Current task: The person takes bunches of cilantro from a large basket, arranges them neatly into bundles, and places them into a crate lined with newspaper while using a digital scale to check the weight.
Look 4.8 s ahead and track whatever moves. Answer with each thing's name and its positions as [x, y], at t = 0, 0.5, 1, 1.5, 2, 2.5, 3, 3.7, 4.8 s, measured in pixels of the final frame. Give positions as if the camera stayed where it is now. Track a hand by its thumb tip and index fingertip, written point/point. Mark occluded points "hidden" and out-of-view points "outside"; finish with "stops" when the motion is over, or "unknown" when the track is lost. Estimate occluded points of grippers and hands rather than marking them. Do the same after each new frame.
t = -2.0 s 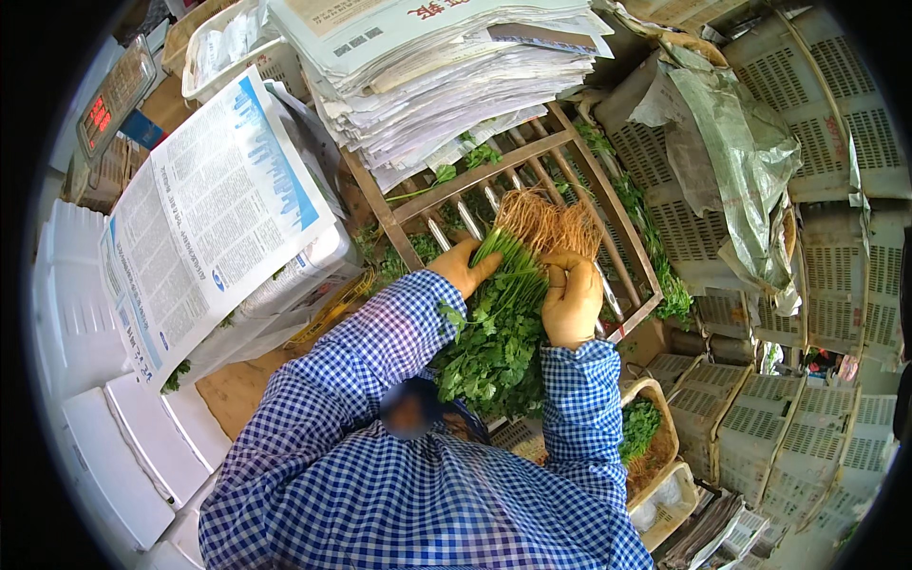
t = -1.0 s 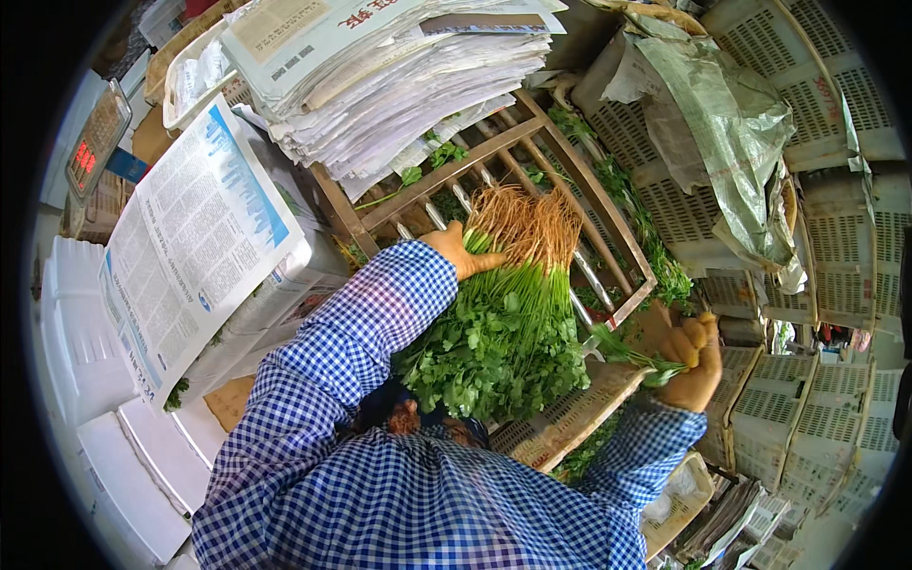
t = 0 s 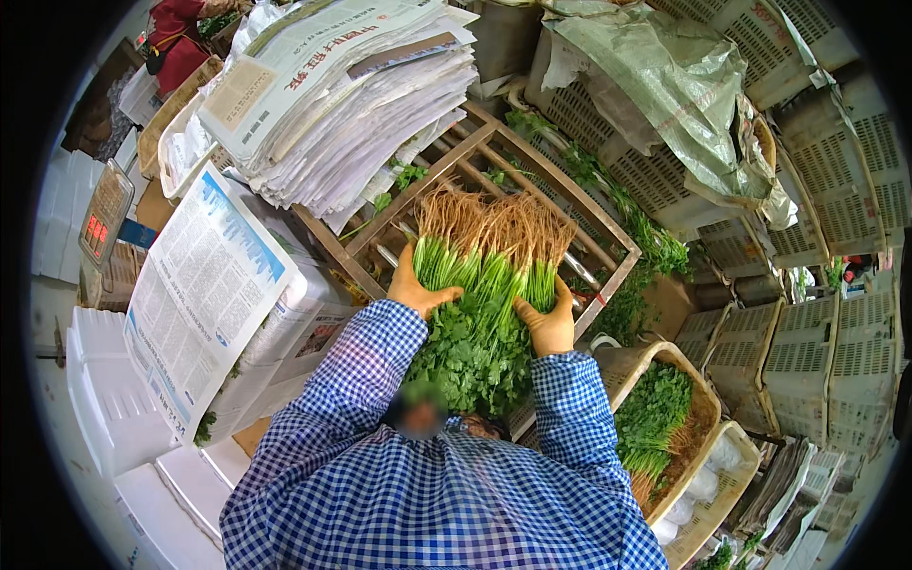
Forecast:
left hand: [456, 291]/[413, 243] [453, 287]/[415, 241] [440, 283]/[414, 235] [432, 279]/[417, 240] [431, 275]/[420, 243] [494, 314]/[493, 263] [477, 313]/[473, 289] [448, 299]/[454, 289] [493, 321]/[503, 293]
right hand: [519, 300]/[557, 279] [508, 291]/[539, 263] [470, 332]/[480, 285] [475, 323]/[478, 283] [471, 347]/[472, 301] [492, 339]/[502, 313] [527, 326]/[556, 293] [518, 319]/[538, 295] [522, 295]/[534, 283]

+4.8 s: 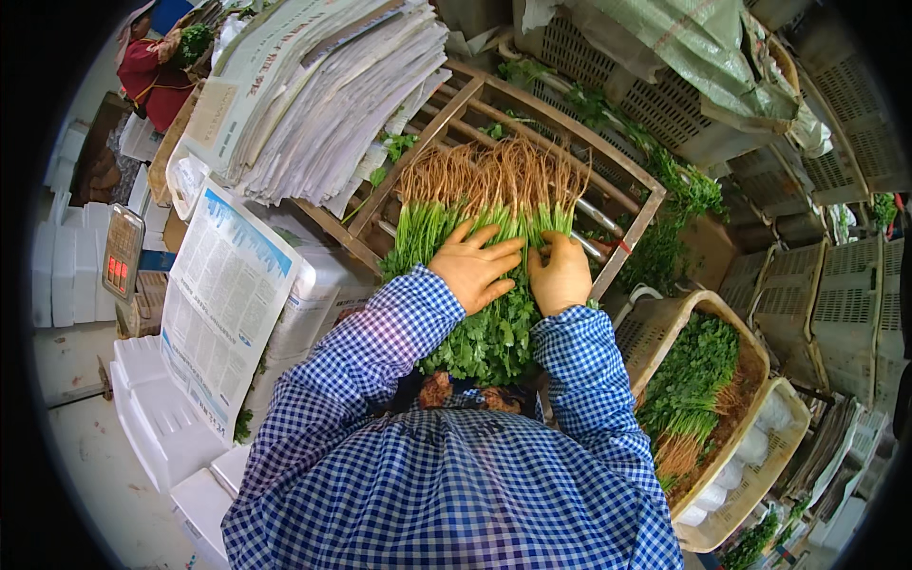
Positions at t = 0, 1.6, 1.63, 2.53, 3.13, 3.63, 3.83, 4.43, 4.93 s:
cilantro bunch with roots: [487, 242] [485, 254] [485, 253] [482, 260] [333, 273] [222, 266] [245, 266] [234, 272] [243, 270]
left hand: [505, 284]/[513, 252] [459, 265]/[408, 218] [457, 266]/[407, 219] [489, 264]/[456, 242] [315, 377]/[292, 229] [226, 261]/[208, 265] [251, 275]/[236, 281] [244, 294]/[228, 303] [262, 252]/[241, 214]
right hand: [535, 252]/[547, 237] [605, 174]/[630, 161] [600, 182]/[621, 171] [503, 252]/[537, 209] [419, 334]/[469, 195] [252, 218]/[254, 164] [270, 241]/[272, 182] [278, 244]/[278, 174] [290, 247]/[286, 184]

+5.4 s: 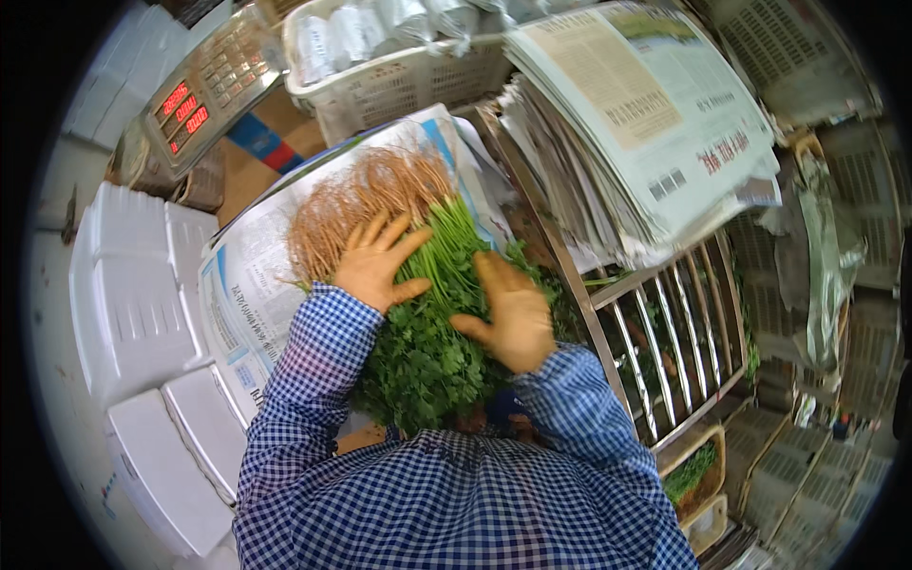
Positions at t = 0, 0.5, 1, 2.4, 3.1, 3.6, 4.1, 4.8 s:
cilantro bunch with roots: [420, 285] [378, 317] stops
cilantro bunch with roots: hidden [687, 476] [687, 476] [668, 465] [683, 470] [694, 471] [688, 458] [716, 521]
left hand: [426, 284]/[423, 228] [349, 245]/[362, 206] [639, 415]/[665, 402] [645, 407]/[657, 387] [645, 402]/[658, 382] [646, 395]/[663, 381] [641, 394]/[661, 386] [647, 409]/[666, 399]
right hand: [458, 320]/[489, 252] [534, 387]/[562, 355] [652, 509]/[647, 503] [695, 483]/[682, 484] [702, 492]/[695, 487] [697, 470]/[706, 470] [676, 459]/[679, 459] [695, 529]/[705, 521]

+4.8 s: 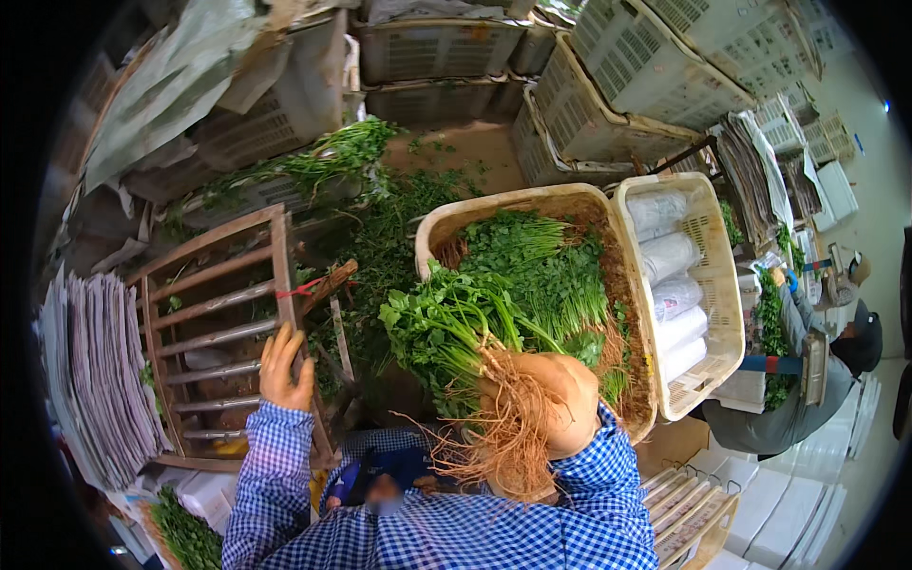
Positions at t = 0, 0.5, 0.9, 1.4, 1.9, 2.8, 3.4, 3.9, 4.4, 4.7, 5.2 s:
cilantro bunch with roots: [473, 363] [215, 324] [221, 385] [230, 371] [234, 369] [224, 380] [227, 373] [233, 369] [242, 361] [247, 361] [260, 348]
left hand: [305, 362]/[297, 333] [199, 405]/[215, 371] [191, 428]/[221, 397] [216, 430]/[225, 400] [228, 411]/[224, 406] [192, 425]/[202, 411] [208, 405]/[201, 403] [210, 373]/[195, 369] [207, 377]/[193, 371] [207, 381]/[192, 378] [214, 375]/[207, 368]
right hand: [490, 395]/[493, 358] [226, 439]/[205, 428] [293, 505]/[256, 502] [255, 442]/[260, 435] [237, 416]/[230, 389] [240, 429]/[249, 415] [236, 387]/[239, 367] [232, 388]/[233, 368] [258, 462]/[264, 455] [342, 465]/[348, 447] [250, 469]/[253, 460]

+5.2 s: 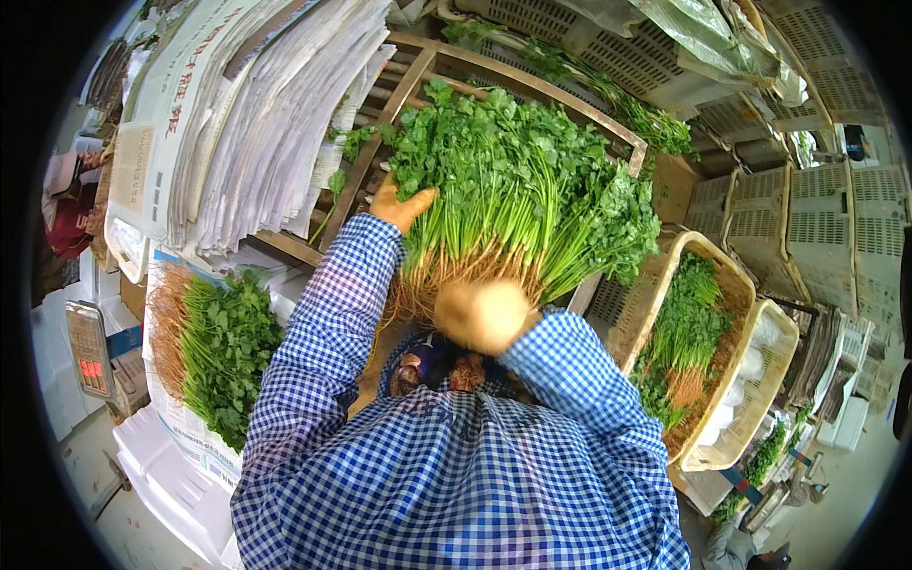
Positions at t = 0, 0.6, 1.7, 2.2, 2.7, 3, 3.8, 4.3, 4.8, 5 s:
cilantro bunch with roots: [502, 207] [502, 207] [525, 209] [505, 213] [502, 209] [511, 209] [495, 209] [481, 197] stops
small cilantro sprig: hidden hidden hidden hidden hidden hidden hidden [536, 162] [735, 93] [687, 107]
left hand: [430, 192]/[402, 176] [435, 192]/[383, 157] [528, 272]/[517, 217] [515, 240]/[547, 210] [511, 237]/[544, 203] [434, 217]/[417, 166] [433, 210]/[418, 168] [522, 269]/[527, 224] [531, 285]/[549, 244] [531, 277]/[544, 237]
right hand: [445, 313]/[452, 305] [493, 270]/[510, 279] [515, 278]/[530, 261] [557, 245]/[585, 232] [565, 258]/[582, 253] [598, 275]/[600, 268] [515, 239]/[524, 205] [532, 176]/[522, 187] [759, 141]/[738, 129] [642, 225]/[626, 237]

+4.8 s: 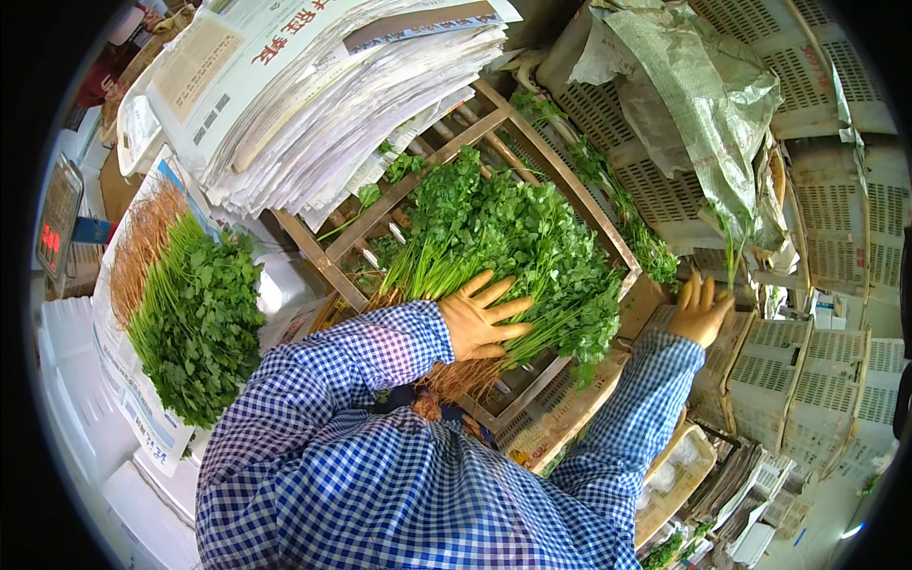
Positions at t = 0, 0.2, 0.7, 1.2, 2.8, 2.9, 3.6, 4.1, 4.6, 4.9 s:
cilantro bunch with roots: [499, 271] [499, 271] [520, 287] [535, 277] [121, 410] [126, 418] [163, 399] [153, 393] [148, 377] [139, 379]
small cilantro sprig: [732, 249] [687, 248] hidden hidden hidden hidden hidden hidden hidden hidden
left hand: [502, 355]/[528, 325] [504, 349]/[526, 317] [490, 252]/[447, 210] [532, 279]/[481, 227] [167, 426]/[198, 363] [165, 430]/[203, 361] [172, 341]/[180, 331] [142, 405]/[124, 402] [160, 405]/[137, 382] [150, 402]/[132, 378]
right hand: [736, 294]/[722, 278] [612, 333]/[593, 338] [585, 319]/[593, 317] [552, 267]/[580, 292] [130, 441]/[76, 420] [130, 446]/[81, 437] [144, 393]/[144, 404] [148, 396]/[140, 405] [177, 385]/[170, 337] [155, 387]/[143, 323]

